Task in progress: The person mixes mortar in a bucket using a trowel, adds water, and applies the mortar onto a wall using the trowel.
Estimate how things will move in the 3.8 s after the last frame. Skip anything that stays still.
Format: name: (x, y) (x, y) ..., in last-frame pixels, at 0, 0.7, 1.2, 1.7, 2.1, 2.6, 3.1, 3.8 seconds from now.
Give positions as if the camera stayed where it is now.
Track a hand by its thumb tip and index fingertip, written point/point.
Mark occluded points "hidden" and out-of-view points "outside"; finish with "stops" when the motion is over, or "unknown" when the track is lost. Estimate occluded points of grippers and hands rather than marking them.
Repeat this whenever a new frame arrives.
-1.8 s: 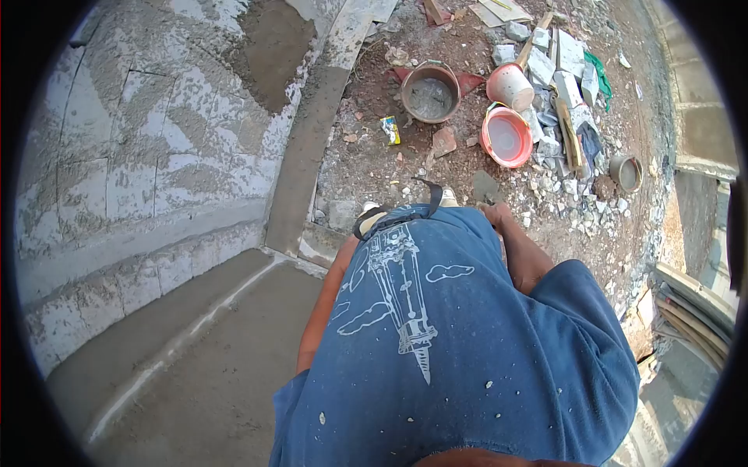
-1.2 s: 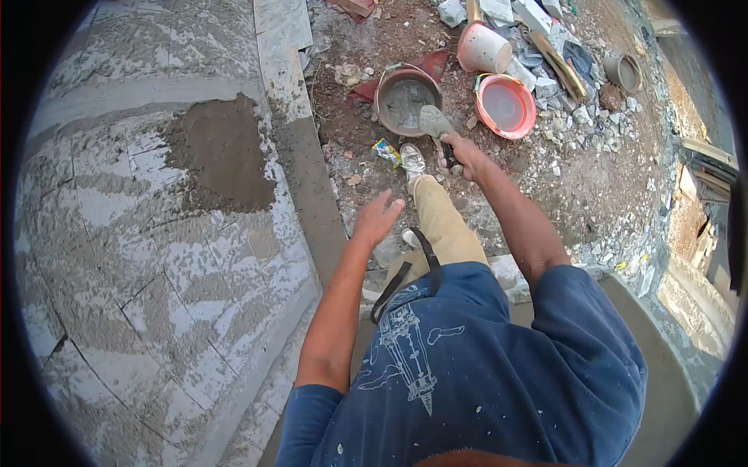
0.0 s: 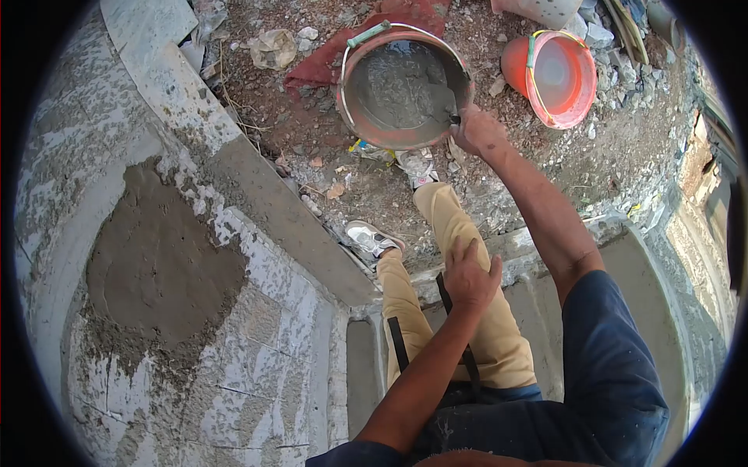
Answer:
metal trowel with black handle: (448, 111) (386, 104) (438, 117) stops
small white cup: hidden hidden (565, 70) (552, 69) (578, 101) (532, 119) (569, 89) (545, 77)
right hand: (454, 124)/(461, 119) (395, 105)/(388, 120) (545, 93)/(550, 87) (535, 79)/(541, 82) (570, 122)/(576, 116) (545, 146)/(550, 131) (566, 106)/(574, 101) (438, 124)/(446, 114)

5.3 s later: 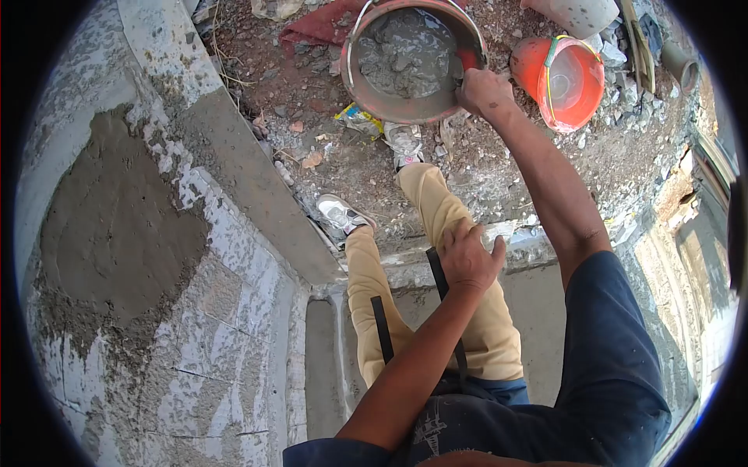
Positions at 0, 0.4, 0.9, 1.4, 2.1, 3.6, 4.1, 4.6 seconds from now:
metal trowel with black handle: (456, 79) (436, 89) (401, 88) (451, 74) (429, 88) (452, 47) (440, 52) (433, 63)
right hand: (467, 83)/(469, 83) (440, 96)/(453, 95) (402, 96)/(409, 100) (464, 89)/(469, 84) (429, 93)/(441, 91) (461, 70)/(460, 64) (448, 75)/(450, 71) (439, 90)/(442, 85)

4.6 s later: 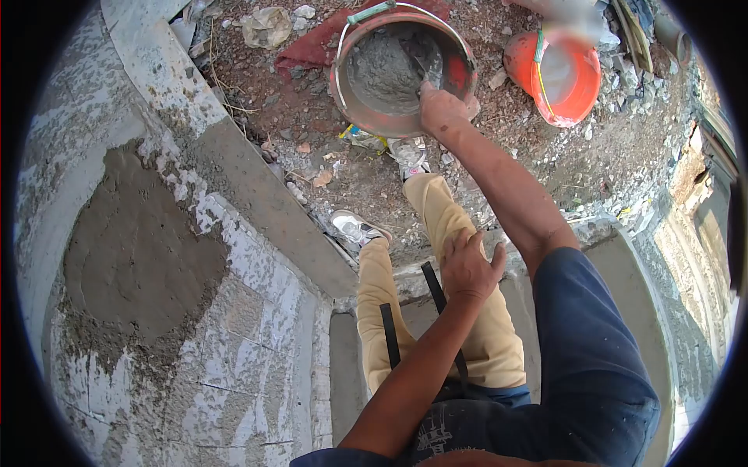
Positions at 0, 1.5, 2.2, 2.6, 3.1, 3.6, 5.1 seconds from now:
metal trowel with black handle: (423, 75) (387, 108) (400, 100) (404, 89) (422, 96) (417, 86) (416, 69)
right hand: (431, 101)/(434, 95) (373, 113)/(379, 117) (403, 124)/(408, 115) (412, 112)/(415, 105) (444, 124)/(443, 117) (445, 108)/(444, 99) (423, 97)/(423, 90)

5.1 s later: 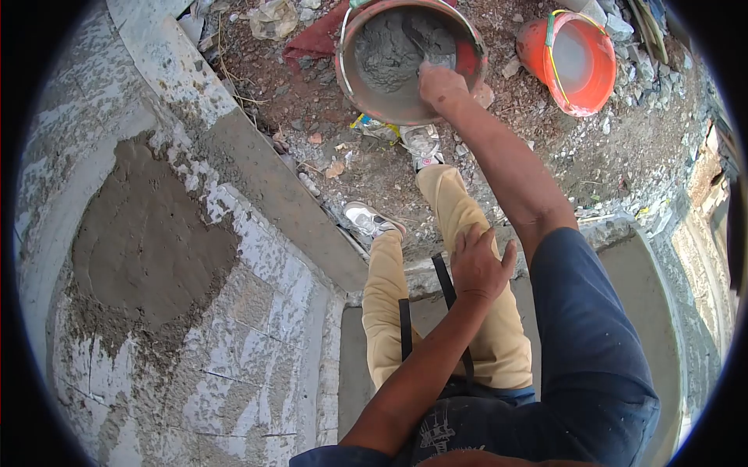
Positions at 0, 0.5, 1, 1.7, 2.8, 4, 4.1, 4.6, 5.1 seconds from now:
metal trowel with black handle: (424, 55) (414, 64) (416, 90) (449, 68) (574, 80) (562, 91) (549, 87) (430, 65) (397, 77)
right hand: (432, 83)/(432, 77) (425, 90)/(426, 83) (413, 118)/(419, 128) (451, 112)/(451, 98) (545, 62)/(542, 63) (555, 129)/(550, 131) (537, 133)/(540, 133) (431, 99)/(438, 89) (404, 93)/(413, 81)

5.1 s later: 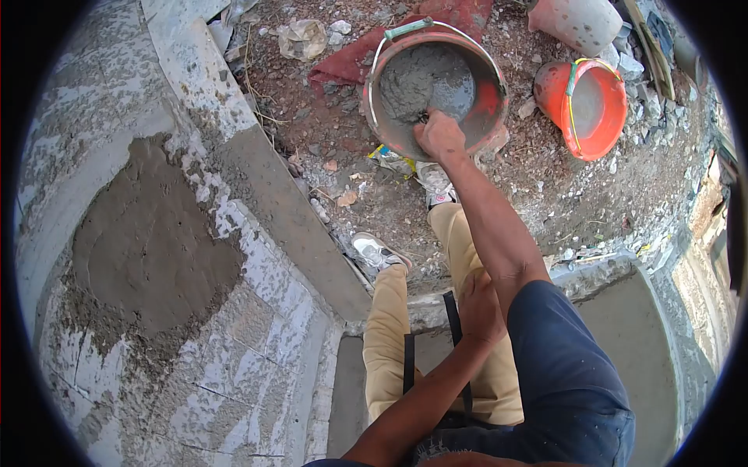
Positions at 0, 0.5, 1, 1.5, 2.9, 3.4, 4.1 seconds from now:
metal trowel with black handle: (421, 112) (444, 120) (490, 197) outside (435, 117) (427, 108) (482, 255)
left hand: (507, 293)/(498, 276) (514, 287)/(498, 272) (276, 399)/(255, 397) outside (527, 348)/(521, 312) (524, 347)/(520, 317) outside
right hand: (427, 129)/(435, 117) (452, 152)/(452, 142) (479, 235)/(472, 199) (344, 457)/(374, 454) (444, 130)/(448, 116) (428, 124)/(435, 107) (461, 288)/(462, 244)

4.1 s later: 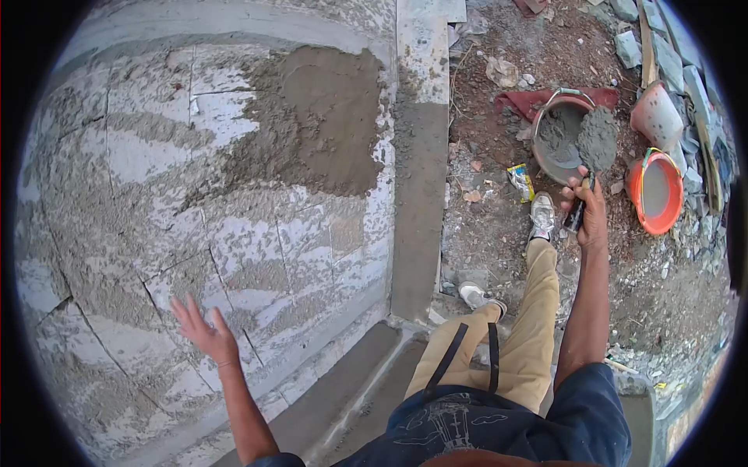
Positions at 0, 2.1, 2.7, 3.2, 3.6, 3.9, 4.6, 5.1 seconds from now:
metal trowel with black handle: (590, 169) (276, 220) (268, 198) (262, 176) (270, 138) (350, 145) (574, 205) (644, 298)
left hand: (217, 310)/(194, 296) (88, 361)/(65, 372) unknown
right hand: (579, 183)/(581, 168) (282, 242)/(290, 234) unknown

